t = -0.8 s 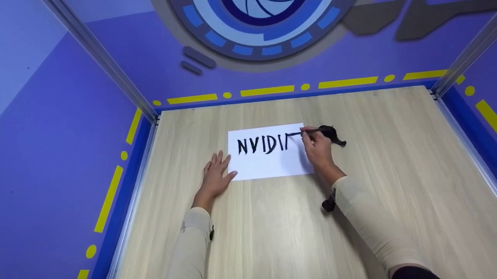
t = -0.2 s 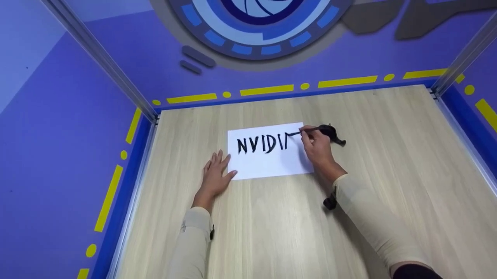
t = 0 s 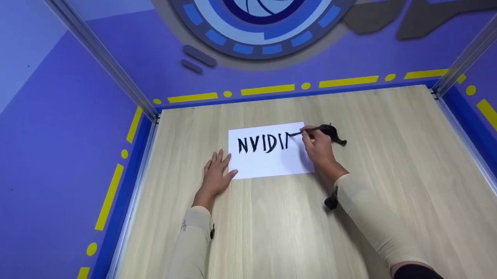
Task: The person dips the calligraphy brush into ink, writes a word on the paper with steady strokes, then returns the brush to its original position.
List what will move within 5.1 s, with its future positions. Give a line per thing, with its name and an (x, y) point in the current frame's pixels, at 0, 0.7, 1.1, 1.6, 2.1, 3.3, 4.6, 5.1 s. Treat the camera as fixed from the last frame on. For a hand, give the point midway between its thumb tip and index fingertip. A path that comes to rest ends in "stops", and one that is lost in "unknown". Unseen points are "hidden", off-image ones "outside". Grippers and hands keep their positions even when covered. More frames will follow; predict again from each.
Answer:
dark calligraphy brush: (309, 130) (315, 129) (317, 128) (311, 134) (311, 134) (328, 120) (346, 131) (343, 133)
right hand: (305, 135) (309, 136) (312, 135) (306, 137) (306, 138) (321, 125) (345, 130) (344, 134)

